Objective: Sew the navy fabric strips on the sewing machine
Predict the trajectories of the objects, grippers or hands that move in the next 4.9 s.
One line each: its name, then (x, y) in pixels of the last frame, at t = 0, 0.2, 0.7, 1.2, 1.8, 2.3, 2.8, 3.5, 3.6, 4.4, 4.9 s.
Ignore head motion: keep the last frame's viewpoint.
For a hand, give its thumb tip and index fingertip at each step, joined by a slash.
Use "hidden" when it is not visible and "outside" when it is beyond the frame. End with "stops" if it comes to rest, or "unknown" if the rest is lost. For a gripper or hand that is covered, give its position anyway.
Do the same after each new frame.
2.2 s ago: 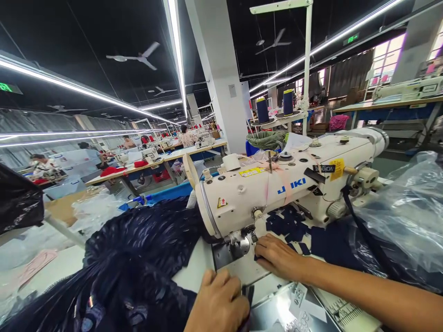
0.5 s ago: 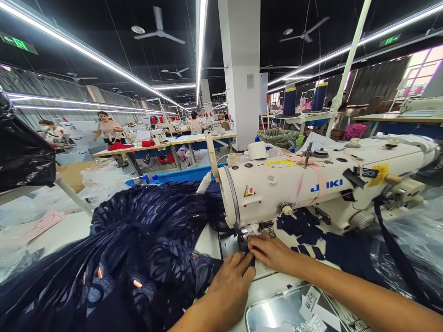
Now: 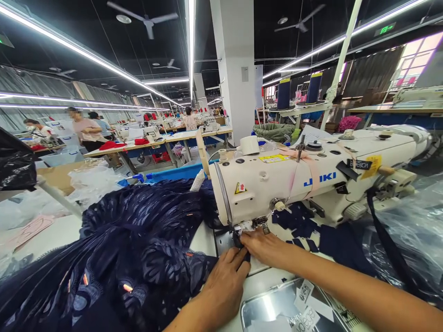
navy fabric strip: (242, 249) (243, 247) (244, 252) (242, 250) (244, 248) (243, 244) (240, 237) (235, 240) (236, 240) (232, 236) (231, 235)
left hand: (233, 287)/(251, 273) (232, 287)/(251, 274) (235, 282)/(251, 265) (240, 275)/(251, 259) (241, 265)/(249, 254) (241, 258)/(248, 249) (238, 259)/(251, 249) (230, 253)/(243, 251) (231, 252)/(243, 251) (216, 258)/(239, 249) (216, 257)/(238, 247)
right hand: (252, 245)/(245, 246) (252, 244)/(245, 245) (250, 248)/(244, 253) (253, 248)/(243, 247) (255, 243)/(240, 241) (257, 242)/(239, 237) (252, 239)/(241, 236) (249, 246)/(240, 250) (249, 247)/(240, 251) (248, 249)/(242, 249) (246, 251)/(241, 248)

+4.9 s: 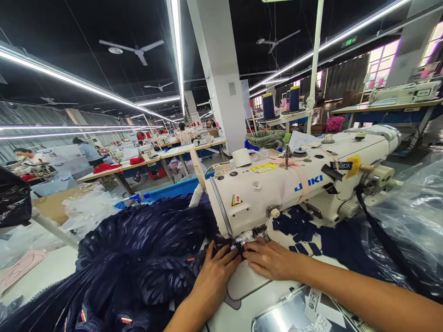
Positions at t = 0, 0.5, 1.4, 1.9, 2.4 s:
left hand: (221, 273)/(243, 260) (221, 263)/(241, 253) (225, 254)/(230, 248) stops
right hand: (251, 264)/(247, 260) (248, 245)/(243, 244) (250, 247)/(245, 247) (249, 249)/(246, 246) (248, 249)/(242, 246)

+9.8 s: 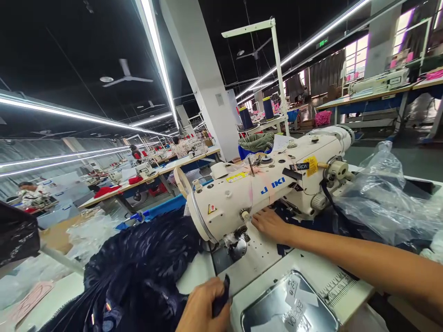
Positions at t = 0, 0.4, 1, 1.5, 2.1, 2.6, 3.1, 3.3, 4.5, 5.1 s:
navy fabric strip: hidden (236, 259) (240, 268) (240, 268) (241, 269) (235, 259) (236, 259) (235, 257) (229, 256) (230, 256)
right hand: (257, 226)/(255, 230) (248, 246)/(248, 247) (253, 254)/(251, 258) (242, 259)/(243, 265) (243, 266)/(243, 272) (248, 256)/(237, 259) (249, 253)/(235, 257) (247, 253)/(234, 254) (242, 258)/(235, 263) (245, 262)/(238, 264)

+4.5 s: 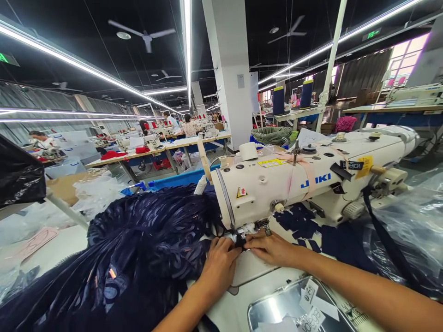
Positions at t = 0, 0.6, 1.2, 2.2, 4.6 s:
left hand: (234, 254)/(245, 253) (236, 262)/(246, 254) (225, 265)/(244, 253) (225, 250)/(228, 245) outside
right hand: (253, 248)/(243, 252) (255, 252)/(246, 253) (253, 254)/(245, 252) (248, 233)/(245, 238) (194, 317)/(185, 313)

